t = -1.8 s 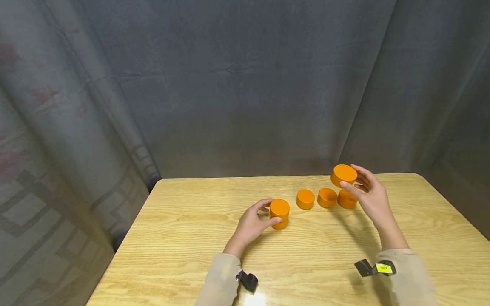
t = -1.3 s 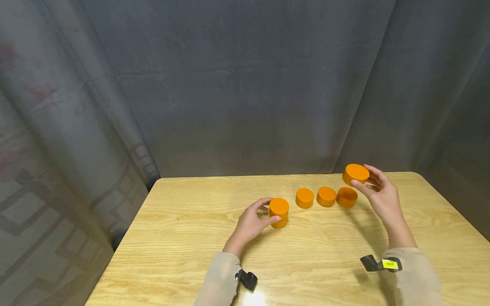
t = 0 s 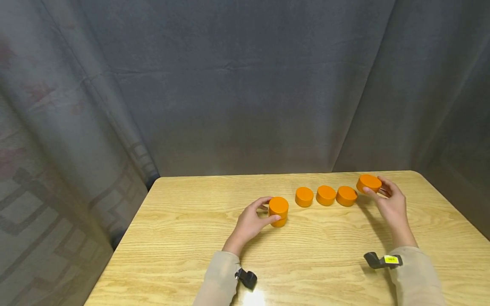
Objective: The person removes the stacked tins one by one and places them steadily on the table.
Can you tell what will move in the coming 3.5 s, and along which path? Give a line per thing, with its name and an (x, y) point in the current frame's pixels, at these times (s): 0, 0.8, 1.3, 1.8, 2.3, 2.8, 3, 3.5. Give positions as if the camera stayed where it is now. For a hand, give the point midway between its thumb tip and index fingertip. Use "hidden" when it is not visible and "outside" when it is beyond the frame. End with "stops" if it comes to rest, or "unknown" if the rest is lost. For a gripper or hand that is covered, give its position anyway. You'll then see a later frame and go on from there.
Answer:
orange round tin: (369, 184) (369, 193) (368, 196) stops
right hand: (380, 183) (380, 192) (378, 194) (376, 197) (379, 194) (379, 185) (375, 181) (360, 180)

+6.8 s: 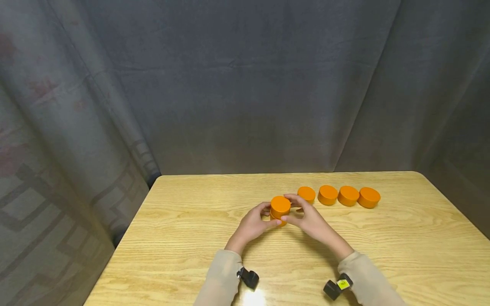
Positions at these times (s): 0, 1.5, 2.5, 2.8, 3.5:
orange round tin: (280, 206) (280, 207) (289, 199) (295, 195) (313, 186)
right hand: (286, 208) (286, 208) (295, 199) (301, 196) (320, 185)

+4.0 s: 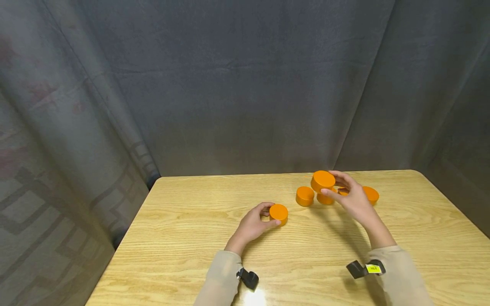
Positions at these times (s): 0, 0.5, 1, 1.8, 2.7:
orange round tin: (322, 181) (330, 181) (342, 177) (353, 176) (373, 177)
right hand: (330, 181) (338, 180) (350, 177) (362, 176) (383, 177)

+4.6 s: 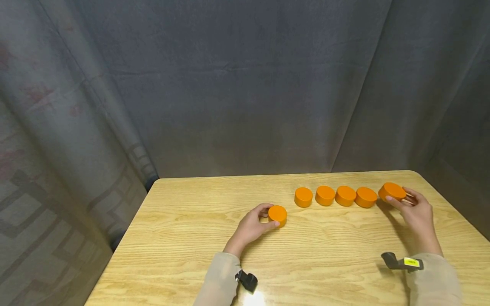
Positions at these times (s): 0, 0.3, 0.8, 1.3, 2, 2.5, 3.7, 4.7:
orange round tin: (278, 216) (278, 216) (277, 216) (277, 215) (277, 215) (278, 215) (278, 215) (284, 204)
left hand: (280, 216) (280, 216) (279, 216) (280, 216) (280, 216) (280, 216) (281, 215) (287, 204)
right hand: (403, 194) (403, 197) (402, 200) (401, 200) (400, 200) (401, 199) (405, 193) (405, 184)

